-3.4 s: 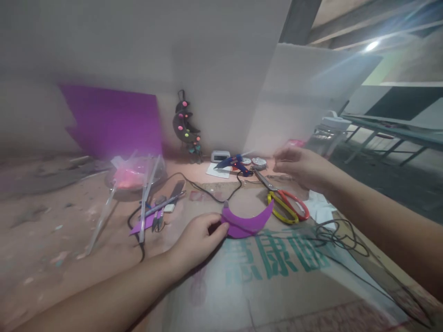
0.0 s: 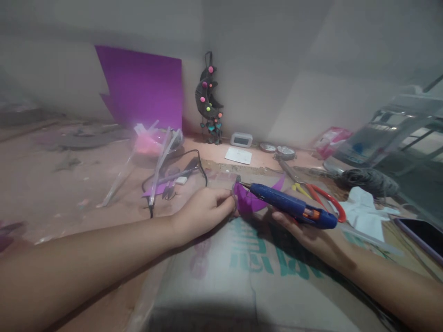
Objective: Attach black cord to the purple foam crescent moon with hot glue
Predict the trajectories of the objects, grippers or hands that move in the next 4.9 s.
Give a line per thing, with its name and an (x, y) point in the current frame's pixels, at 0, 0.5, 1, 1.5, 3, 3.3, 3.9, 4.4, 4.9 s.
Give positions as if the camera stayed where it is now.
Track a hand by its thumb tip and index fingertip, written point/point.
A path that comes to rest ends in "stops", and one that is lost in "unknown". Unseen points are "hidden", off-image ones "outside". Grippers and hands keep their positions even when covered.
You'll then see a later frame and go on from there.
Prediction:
purple foam crescent moon: (252, 203) (252, 204) (252, 205) (252, 205) (252, 203) (257, 200) (266, 219) (265, 213) (248, 179)
blue hot glue gun: (291, 205) (291, 207) (291, 208) (290, 207) (291, 203) (352, 179) (264, 140) (252, 147) (254, 147)
black cord: hidden hidden hidden hidden hidden (313, 249) (304, 242) (299, 240) (269, 185)
left hand: (233, 200)/(236, 217) (234, 201)/(236, 217) (235, 201)/(235, 216) (234, 202)/(235, 216) (234, 201)/(236, 216) (232, 188)/(229, 205) (238, 206)/(238, 220) (238, 199)/(238, 214) (229, 181)/(227, 201)
right hand: (272, 210)/(268, 213) (274, 215)/(263, 210) (270, 211)/(274, 218) (270, 213)/(269, 216) (273, 210)/(268, 208) (315, 181)/(309, 190) (260, 146)/(267, 149) (259, 149)/(261, 150) (277, 170)/(274, 177)

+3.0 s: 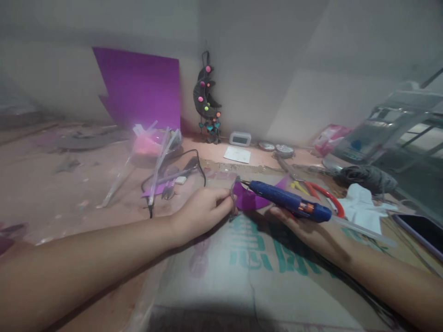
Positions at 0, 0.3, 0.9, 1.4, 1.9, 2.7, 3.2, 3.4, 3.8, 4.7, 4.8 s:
purple foam crescent moon: (251, 201) (255, 198) (264, 216) (262, 210) (246, 178) (252, 204) (260, 222) (262, 228) (262, 228) (261, 235) (262, 235)
blue hot glue gun: (288, 200) (347, 176) (262, 139) (250, 145) stops
black cord: hidden (310, 245) (301, 238) (296, 237) (266, 183) (258, 187) (252, 189) (249, 190) (253, 191) (250, 198) (250, 197)
left hand: (232, 199)/(235, 214) (230, 186)/(227, 203) (237, 205)/(236, 218) (237, 197)/(236, 212) (227, 180)/(225, 199) (228, 184)/(224, 198) (233, 194)/(225, 207) (235, 197)/(233, 208) (237, 199)/(232, 209) (237, 203)/(236, 213) (237, 203)/(235, 214)
right hand: (271, 207)/(266, 206) (311, 178)/(305, 187) (258, 145)/(265, 148) (257, 148)/(259, 149) (274, 167)/(271, 175) unknown

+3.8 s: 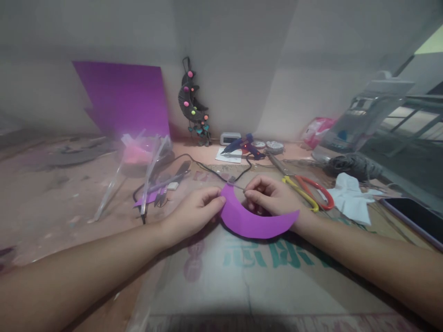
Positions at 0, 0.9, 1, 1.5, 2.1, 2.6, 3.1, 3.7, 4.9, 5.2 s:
purple foam crescent moon: (253, 226) (253, 232) (254, 233) (251, 234) (251, 233) (254, 245) (254, 248) (253, 237) (253, 240) (252, 241)
black cord: (242, 190) (239, 197) (239, 196) (242, 193) (240, 193) (240, 198) (240, 198) (239, 196) (244, 198) (244, 199)
left hand: (227, 199)/(223, 210) (227, 203)/(228, 214) (227, 203)/(227, 215) (227, 203)/(226, 216) (229, 203)/(227, 216) (233, 201)/(231, 211) (236, 202)/(231, 208) stops
right hand: (242, 191)/(247, 193) (239, 206)/(236, 185) (238, 206)/(238, 192) (243, 192)/(240, 202) (241, 195)/(240, 205) (235, 211)/(248, 218) (242, 198)/(242, 201) (240, 196)/(237, 189) (248, 187)/(247, 179) (247, 191)/(245, 181)

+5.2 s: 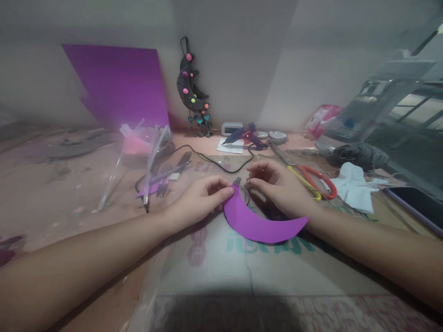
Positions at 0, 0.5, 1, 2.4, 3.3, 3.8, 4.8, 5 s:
right hand: (249, 181)/(248, 171) (253, 181)/(256, 175) (249, 174)/(254, 177) (245, 181)/(246, 198) (253, 178)/(251, 170) (255, 183)/(255, 181) (260, 177)/(260, 180) (261, 178)/(264, 175)

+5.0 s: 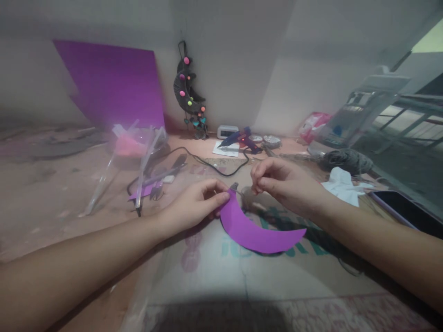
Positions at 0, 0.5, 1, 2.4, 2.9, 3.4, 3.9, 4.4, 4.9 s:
purple foam crescent moon: (251, 237) (253, 241) (232, 236) (225, 220) (225, 219) (225, 222) stops
blue hot glue gun: (239, 139) (239, 139) (239, 139) (239, 139) (239, 139) (239, 139) (240, 137) (253, 131) (241, 131)
black cord: (245, 193) (238, 201) (236, 199) (240, 202) (246, 198) stops
left hand: (232, 195)/(229, 199) (232, 200)/(233, 205) (231, 199)/(237, 197) (228, 194)/(226, 202) (227, 194)/(226, 204) (228, 193)/(223, 207) stops
right hand: (256, 182)/(258, 179) (239, 194)/(233, 199) (238, 195)/(244, 204) (249, 183)/(247, 178) (271, 149)/(269, 168) (256, 154)/(253, 147) (245, 147)/(246, 143) (248, 145)/(245, 152) (237, 143)/(238, 147)

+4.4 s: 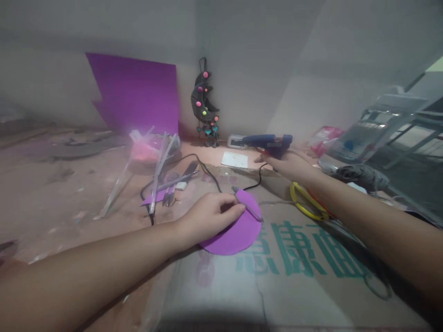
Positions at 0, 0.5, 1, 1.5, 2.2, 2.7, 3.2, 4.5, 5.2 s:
purple foam crescent moon: (239, 235) (239, 236) (239, 235) (238, 238) (236, 240) (237, 240) (237, 240) (236, 242) (237, 245)
blue hot glue gun: (267, 143) (254, 142) (311, 184) (293, 203) (289, 206) (288, 207) (288, 205) (297, 190) (254, 144)
black cord: (262, 212) (262, 212) (256, 218) (256, 220) (254, 222) (254, 222) (254, 222) (256, 226) (259, 218)
left hand: (243, 206)/(239, 219) (244, 207)/(238, 220) (242, 205)/(237, 221) (242, 208)/(239, 222) (241, 209)/(233, 223) (241, 209)/(232, 223) (241, 209)/(234, 223) (241, 209)/(231, 224) (241, 212)/(232, 226)
right hand: (261, 156)/(257, 162) (249, 153)/(249, 157) (286, 193)/(279, 195) (277, 211)/(282, 221) (273, 212)/(275, 215) (273, 213)/(272, 218) (273, 212)/(273, 211) (284, 196)/(284, 214) (252, 154)/(253, 152)

